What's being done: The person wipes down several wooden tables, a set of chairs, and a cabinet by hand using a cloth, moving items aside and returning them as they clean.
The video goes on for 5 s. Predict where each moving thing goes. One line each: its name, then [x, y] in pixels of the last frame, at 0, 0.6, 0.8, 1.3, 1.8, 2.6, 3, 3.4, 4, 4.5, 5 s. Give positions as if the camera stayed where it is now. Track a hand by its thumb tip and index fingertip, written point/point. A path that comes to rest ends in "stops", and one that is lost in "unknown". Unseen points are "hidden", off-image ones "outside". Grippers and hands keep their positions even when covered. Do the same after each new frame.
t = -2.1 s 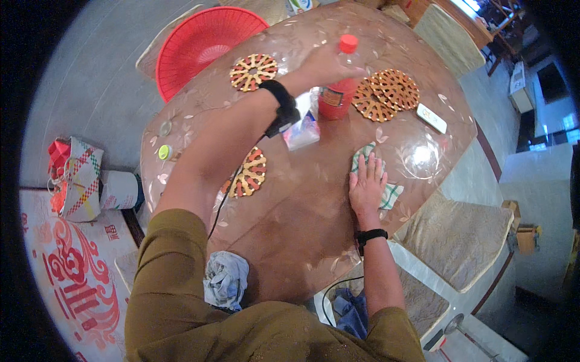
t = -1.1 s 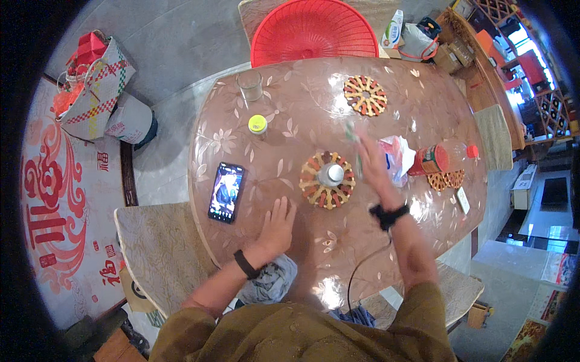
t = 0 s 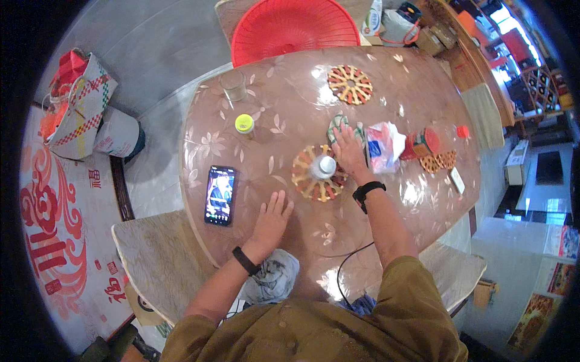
green and white checked cloth: [344, 132] [399, 197] [419, 201] [424, 223] [356, 261] [295, 350] outside outside outside outside outside
light gray-blue cloth: [272, 277] [272, 277] [272, 277] [265, 277] [266, 276] [273, 320] outside outside outside outside outside
left hand: [281, 219]/[290, 203] [279, 225]/[283, 199] [278, 237]/[287, 212] [263, 282]/[277, 259] [267, 274]/[280, 257] [261, 309]/[275, 312] outside outside outside outside outside
right hand: [334, 146]/[336, 129] [390, 206]/[397, 193] [406, 205]/[414, 194] [415, 229]/[423, 218] [334, 270]/[347, 258] [292, 350]/[294, 348] outside outside outside outside outside

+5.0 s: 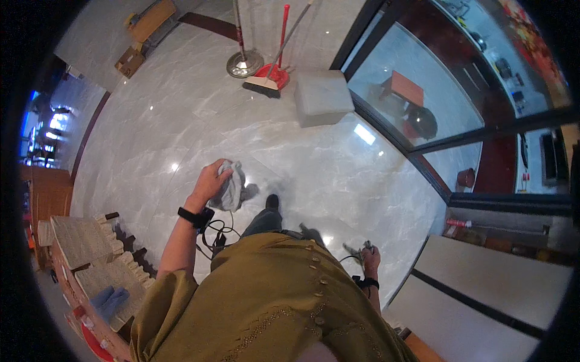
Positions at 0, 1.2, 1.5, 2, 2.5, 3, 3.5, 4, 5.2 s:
green and white checked cloth: [359, 252] [398, 145] [393, 124] [372, 95] [353, 109] [348, 100] [336, 87] [348, 87] [245, 89]
light gray-blue cloth: [228, 186] [246, 140] [241, 173] [267, 193] [310, 117] [316, 122] [315, 107] [317, 144] [292, 239]
gray cube stool: [323, 97] [323, 97] [323, 97] [323, 97] [323, 97] [318, 96] [308, 76] [308, 85] hidden
left hand: [232, 171]/[231, 164] [235, 133]/[231, 135] [228, 164]/[217, 170] [253, 182]/[246, 186] [310, 108]/[295, 108] [312, 111]/[301, 117] [309, 98]/[297, 107] [298, 137]/[291, 144] [280, 258]/[279, 256]
right hand: [367, 250]/[370, 248] [395, 132]/[399, 132] [395, 116]/[397, 113] [371, 85]/[374, 86] [353, 104]/[353, 101] [347, 96]/[343, 94] [336, 84]/[333, 77] [346, 85]/[340, 81] [251, 86]/[248, 86]

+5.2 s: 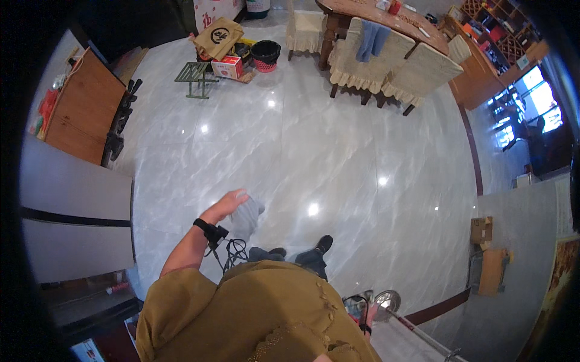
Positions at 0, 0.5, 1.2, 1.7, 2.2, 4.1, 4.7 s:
green and white checked cloth: [368, 297] [418, 252] [433, 205] [448, 149] [429, 90] [341, 2] [348, 10]
light gray-blue cloth: [245, 217] [299, 136] [363, 69] [375, 21] stops
left hand: [244, 197]/[246, 196] [296, 144]/[292, 141] [362, 39]/[358, 36] [392, 0]/outside [382, 49]/[379, 45] outside outside
right hand: [366, 303]/[368, 301] [419, 256]/[420, 255] [435, 204]/[434, 200] [454, 148]/[452, 147] [434, 89]/[429, 86] outside [343, 13]/[346, 9]

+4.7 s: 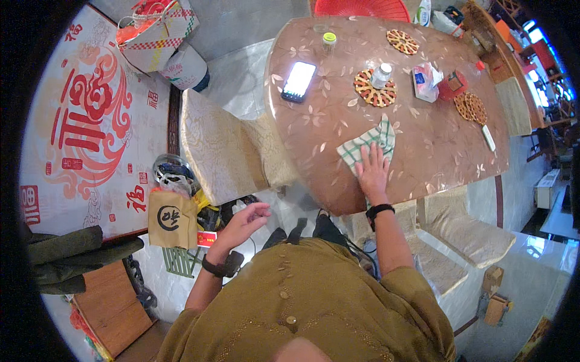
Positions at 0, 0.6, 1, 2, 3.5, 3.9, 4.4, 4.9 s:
green and white checked cloth: [369, 148] [389, 146] [379, 162] [378, 162] [375, 136] [464, 157] [397, 162] [289, 217]
left hand: [265, 221]/[269, 206] [295, 112]/[281, 93] [310, 94]/[296, 69] [308, 88]/[294, 65] [312, 140]/[317, 117] [323, 154]/[329, 132] [307, 182]/[320, 161] [268, 228]/[282, 215]
right hand: [359, 164]/[365, 147] [375, 165]/[382, 147] [366, 183]/[371, 165] [364, 182]/[370, 165] [364, 158]/[367, 141] [456, 165]/[464, 157] [377, 177]/[388, 162] [299, 219]/[297, 216]

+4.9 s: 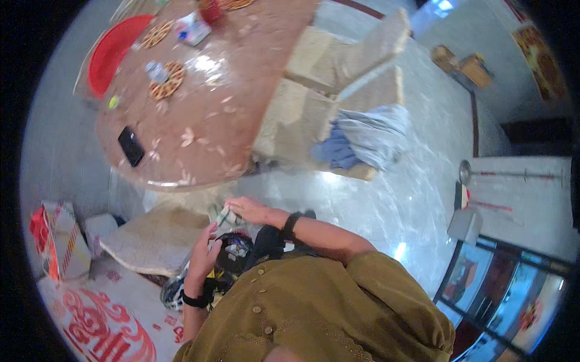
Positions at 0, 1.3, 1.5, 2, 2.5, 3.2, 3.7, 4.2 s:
green and white checked cloth: [226, 218] [457, 261] [456, 287] [438, 351] outside outside outside outside
left hand: [219, 243]/[215, 224] [465, 247]/[463, 246] [466, 277]/[464, 277] [448, 345]/[443, 346] outside outside outside outside
right hand: [232, 210]/[230, 210] [457, 268]/[457, 265] [447, 296]/[448, 294] outside outside [296, 341]/[293, 338] outside outside

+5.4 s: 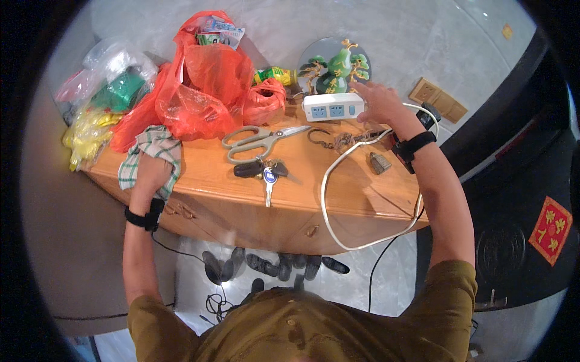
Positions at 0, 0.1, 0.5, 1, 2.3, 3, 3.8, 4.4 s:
green and white checked cloth: [151, 158] [154, 157] [155, 159] [168, 168] [186, 176] [187, 175] [184, 176] [182, 176]
black and red flashlight: [425, 116] [425, 116] [411, 130] [410, 128] [413, 117] stops
bronze keychain with ring: [341, 140] [341, 140] [341, 140] [341, 140] [336, 138] [335, 125] [309, 123] [309, 123]
bottle with yellow-green label: [274, 77] [274, 77] [274, 77] [274, 77] [274, 77] [274, 77] [276, 76] [270, 49]
left hand: [171, 153]/[174, 144] [172, 150]/[175, 140] [171, 159]/[175, 151] [182, 168]/[186, 153] [209, 179]/[212, 163] [211, 179]/[215, 163] [215, 182]/[217, 165] [215, 180]/[216, 168]
right hand: [363, 116]/[354, 85] [365, 119]/[356, 87] [416, 110]/[423, 74] [417, 129]/[430, 95] [358, 134]/[352, 130] [359, 122]/[360, 122] [290, 75]/[279, 64] [275, 46]/[274, 29]

